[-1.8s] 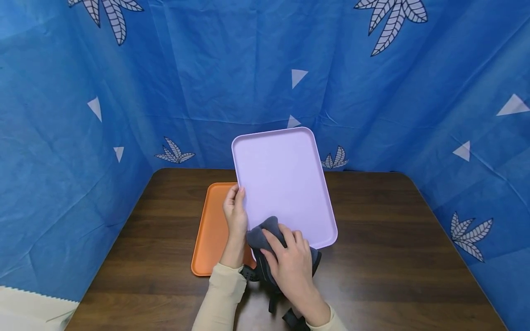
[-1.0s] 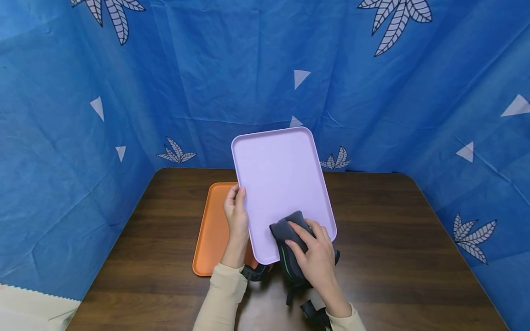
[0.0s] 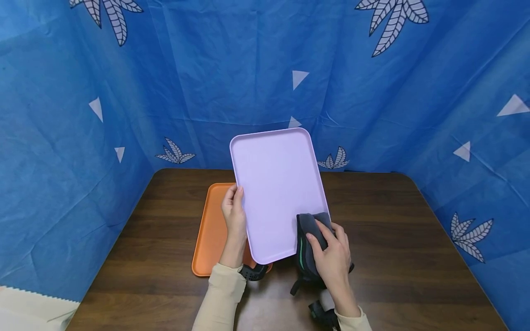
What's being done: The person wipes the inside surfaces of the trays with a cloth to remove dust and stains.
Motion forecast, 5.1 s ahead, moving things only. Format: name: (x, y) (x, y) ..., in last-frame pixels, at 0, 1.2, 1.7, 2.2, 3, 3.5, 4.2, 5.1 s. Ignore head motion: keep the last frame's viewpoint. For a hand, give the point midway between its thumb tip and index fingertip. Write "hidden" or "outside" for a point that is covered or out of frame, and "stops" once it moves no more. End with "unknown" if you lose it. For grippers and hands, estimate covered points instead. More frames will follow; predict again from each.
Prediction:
lavender plastic tray: (280, 193) (283, 193) (284, 193) (286, 193) (283, 192) (283, 193) (283, 193) (292, 207)
dark gray cleaning cloth: (318, 246) (276, 265) (278, 267) (284, 267) (307, 262) (330, 257) (341, 253) (357, 225)
left hand: (241, 186) (244, 187) (244, 187) (245, 187) (243, 187) (244, 187) (243, 188) (258, 197)
right hand: (312, 230) (261, 256) (264, 257) (270, 258) (296, 252) (320, 245) (335, 239) (358, 206)

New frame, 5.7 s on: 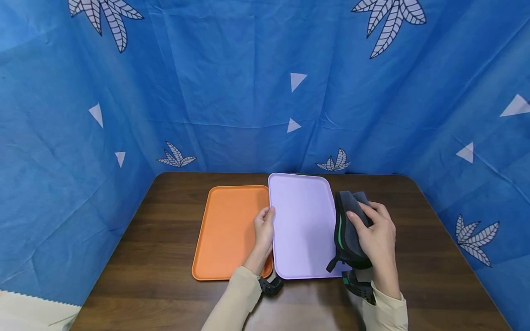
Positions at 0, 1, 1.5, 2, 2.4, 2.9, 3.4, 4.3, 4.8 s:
orange plastic tray: (235, 231) (235, 231) (235, 231) (235, 231) (235, 231) (235, 231) (236, 230) (235, 218) (235, 215)
dark gray cleaning cloth: (355, 227) (351, 229) (349, 230) (348, 230) (348, 230) (347, 231) (345, 230) stops
left hand: (274, 209) (273, 205) (225, 189) (181, 197) (190, 208) (199, 218) (200, 229) (200, 217) (199, 212)
right hand: (356, 209) (351, 210) (348, 210) (348, 210) (347, 211) (346, 212) (343, 211) stops

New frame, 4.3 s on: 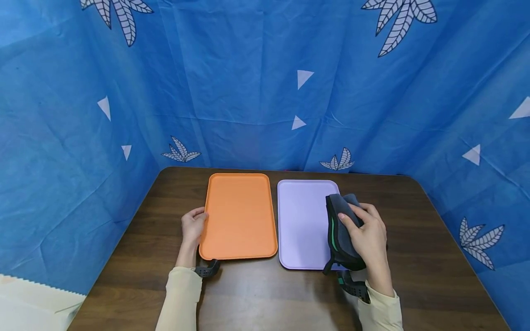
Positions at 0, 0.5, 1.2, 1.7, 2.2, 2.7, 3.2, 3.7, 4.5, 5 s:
orange plastic tray: (238, 214) (239, 211) (239, 211) (240, 212) (239, 207) (247, 195) (264, 193) (270, 195) (270, 192) (267, 191)
dark gray cleaning cloth: (348, 229) (346, 230) (345, 231) (343, 231) (345, 231) (351, 229) (356, 220) (341, 183) (313, 155) (302, 153)
left hand: (204, 212) (203, 207) (206, 202) (207, 203) (203, 197) (204, 185) (217, 182) (225, 183) stops
right hand: (346, 211) (345, 211) (343, 211) (341, 212) (343, 211) (351, 210) (358, 199) (340, 161) (303, 132) (291, 129)

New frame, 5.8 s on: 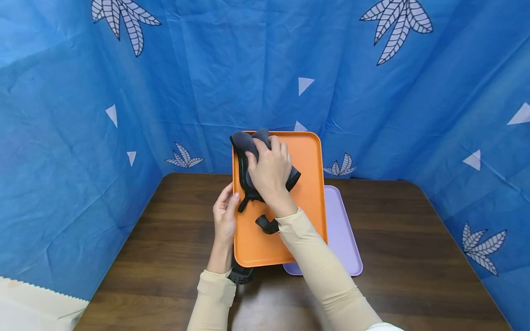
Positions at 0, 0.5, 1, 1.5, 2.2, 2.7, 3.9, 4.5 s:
dark gray cleaning cloth: (261, 165) (259, 166) (278, 166) (295, 167) (281, 173) (259, 181) (280, 180) (302, 179)
right hand: (250, 143) (248, 144) (271, 142) (293, 144) (276, 150) (249, 158) (272, 157) (300, 157)

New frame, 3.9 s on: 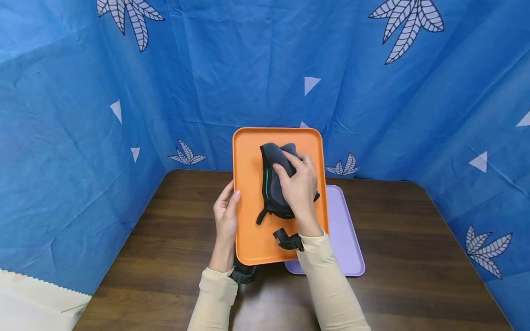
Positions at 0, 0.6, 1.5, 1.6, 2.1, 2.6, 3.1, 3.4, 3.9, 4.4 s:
dark gray cleaning cloth: (286, 179) (307, 179) (286, 184) (282, 186) (262, 193) (264, 193) (279, 192) (298, 191) (303, 190) (285, 195)
right hand: (278, 156) (306, 156) (280, 161) (274, 163) (249, 172) (251, 172) (270, 170) (293, 168) (300, 168) (278, 172)

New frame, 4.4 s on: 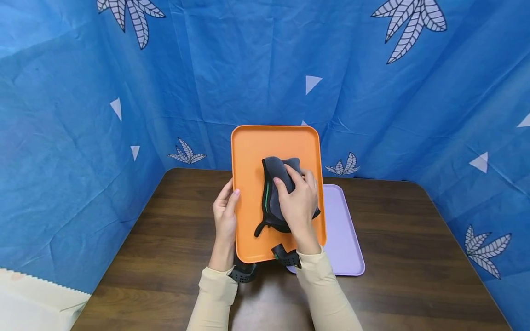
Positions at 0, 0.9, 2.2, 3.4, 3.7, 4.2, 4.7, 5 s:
dark gray cleaning cloth: (287, 194) (266, 199) (308, 198) (274, 203) (265, 204) (266, 205) (281, 205) (300, 206)
right hand: (280, 171) (252, 179) (304, 175) (266, 182) (252, 185) (254, 186) (271, 185) (293, 183)

